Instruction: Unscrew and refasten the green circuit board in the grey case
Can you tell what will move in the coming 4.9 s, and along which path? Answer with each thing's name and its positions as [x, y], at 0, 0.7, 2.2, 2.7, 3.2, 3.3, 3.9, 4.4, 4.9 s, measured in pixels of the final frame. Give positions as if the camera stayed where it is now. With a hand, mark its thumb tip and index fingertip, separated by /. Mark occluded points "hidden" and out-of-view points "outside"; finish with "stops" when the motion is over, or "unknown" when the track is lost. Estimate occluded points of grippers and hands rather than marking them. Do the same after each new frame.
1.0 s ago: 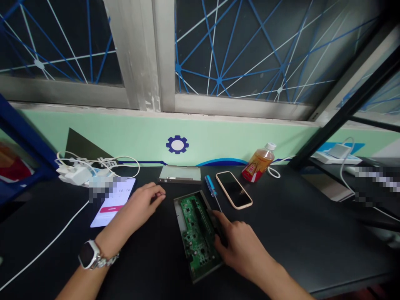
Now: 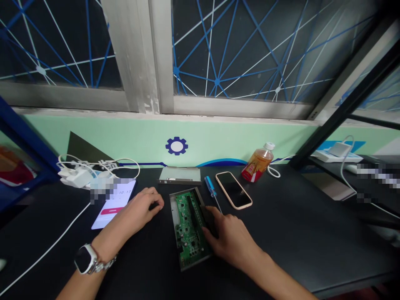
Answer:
blue-handled screwdriver: [214, 194] [216, 181] [212, 165] [219, 148] [198, 161] [197, 162] [196, 166] [195, 167] [198, 168]
small silver screw: hidden hidden [168, 181] [184, 186] hidden hidden hidden hidden hidden
left hand: [160, 206]/[163, 208] [178, 192]/[179, 192] [165, 188]/[166, 183] [182, 188]/[183, 187] [196, 186]/[197, 184] stops
right hand: [209, 227]/[208, 208] [213, 182]/[218, 184] [202, 166]/[202, 168] [210, 152]/[203, 160] [193, 168]/[195, 176] [192, 169]/[194, 178] [189, 173]/[196, 181] [187, 175]/[197, 183] [196, 178]/[188, 174]

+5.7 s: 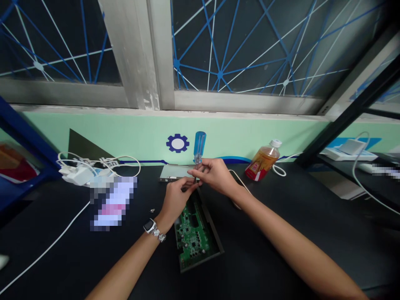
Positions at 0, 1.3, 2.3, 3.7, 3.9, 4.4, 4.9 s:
blue-handled screwdriver: [197, 164] [195, 164] [197, 164] [201, 163] [203, 161] [207, 160] [211, 157]
left hand: [198, 185]/[198, 185] [196, 184]/[201, 183] [197, 185]/[200, 181] [179, 190]/[181, 190] [165, 195]/[165, 194] [157, 206]/[157, 210] [171, 184]/[173, 185]
right hand: [190, 173]/[194, 174] [194, 174]/[192, 175] [191, 172]/[196, 172] [194, 168]/[197, 158] [197, 164]/[200, 158] [207, 151]/[208, 157] [206, 153]/[217, 152]

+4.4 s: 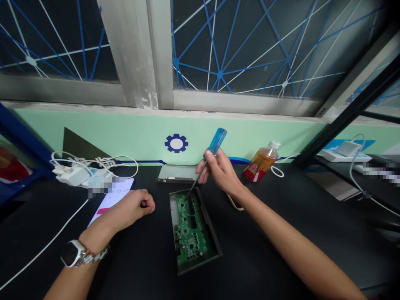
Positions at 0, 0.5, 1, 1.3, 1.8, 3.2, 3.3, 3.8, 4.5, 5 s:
blue-handled screwdriver: [207, 162] [211, 159] [211, 158] [213, 158] [194, 167] [185, 166] [183, 166] [186, 165] stops
left hand: [155, 207]/[154, 211] [170, 185]/[172, 186] [171, 188]/[173, 185] [171, 186]/[173, 182] [179, 193]/[183, 193] [185, 188]/[188, 186] [185, 187]/[189, 185] [190, 186]/[184, 185] [187, 186]/[191, 184] [188, 187]/[187, 186]
right hand: [207, 153]/[207, 158] [206, 154]/[216, 153] [206, 154]/[217, 152] [208, 152]/[217, 151] [187, 164]/[192, 159] [181, 177]/[178, 173] [183, 177]/[178, 176] [181, 175]/[189, 174] [183, 176]/[182, 176] [177, 175]/[185, 172]

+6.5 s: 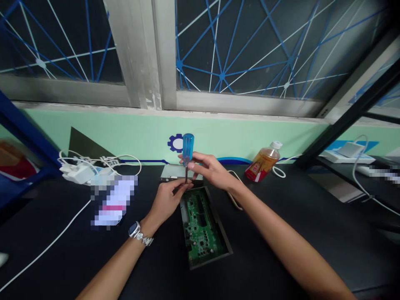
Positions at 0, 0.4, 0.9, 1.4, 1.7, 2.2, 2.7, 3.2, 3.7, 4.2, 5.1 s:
grey metal case with green circuit board: [204, 226] [204, 226] [204, 226] [201, 230] [200, 231] [201, 240] [191, 231] [188, 229] [187, 229] stops
blue-handled screwdriver: [187, 166] [188, 167] [189, 167] [247, 170] [256, 179] [257, 179] [242, 186] [239, 188] [238, 188] [235, 190] [230, 191]
left hand: [189, 184]/[194, 183] [185, 191]/[189, 186] [182, 191]/[184, 194] [184, 198]/[177, 195] [221, 239]/[226, 226] [208, 206]/[207, 205] [187, 198]/[184, 199] [184, 198]/[182, 197] [183, 197]/[181, 195] [175, 192]/[170, 192] [156, 209]/[157, 211]
right hand: [187, 168]/[183, 166] [184, 168]/[192, 165] [183, 168]/[196, 167] [256, 159]/[250, 165] [270, 167]/[263, 178] [269, 168]/[262, 176] [254, 174]/[247, 180] [248, 177]/[242, 182] [246, 178]/[241, 183] [240, 182]/[239, 182] [236, 184]/[235, 184]

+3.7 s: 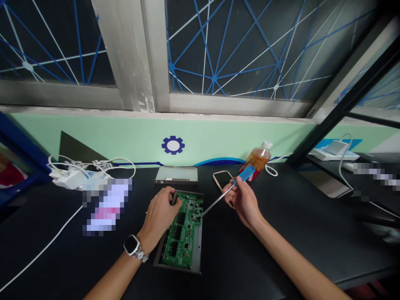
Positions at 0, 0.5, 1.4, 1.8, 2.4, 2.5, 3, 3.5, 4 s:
blue-handled screwdriver: [231, 188] [227, 190] [222, 191] [211, 164] [202, 164] [203, 164] [201, 162] [186, 161] [182, 166]
left hand: [177, 199]/[175, 197] [169, 194]/[164, 194] [150, 212]/[151, 214] [169, 198]/[169, 198] [170, 198]/[169, 194] [170, 197]/[169, 194] [170, 198]/[170, 195] [173, 196]/[176, 185] [171, 206]/[176, 194]
right hand: [238, 178]/[233, 183] [232, 183]/[231, 182] [228, 184]/[227, 185] [212, 158]/[216, 159] [201, 156]/[207, 157] [201, 155]/[208, 157] [198, 156]/[205, 157] [180, 158]/[185, 156] [175, 168]/[181, 164]

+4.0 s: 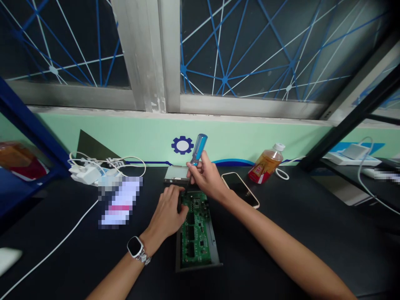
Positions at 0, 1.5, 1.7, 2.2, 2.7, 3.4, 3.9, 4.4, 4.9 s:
left hand: [181, 205]/[186, 193] [188, 187]/[194, 186] [191, 189]/[191, 183] [190, 188]/[190, 187] [192, 189]/[191, 184] [188, 189]/[192, 187] [192, 190]/[191, 184] [191, 190]/[191, 188] [189, 189]/[194, 187]
right hand: [188, 168]/[193, 163] [187, 176]/[183, 177] [186, 176]/[187, 177] [183, 179]/[185, 173] [185, 177]/[187, 178] [185, 180]/[180, 174] [185, 180]/[185, 181] [181, 179]/[188, 178] [183, 178]/[189, 179]

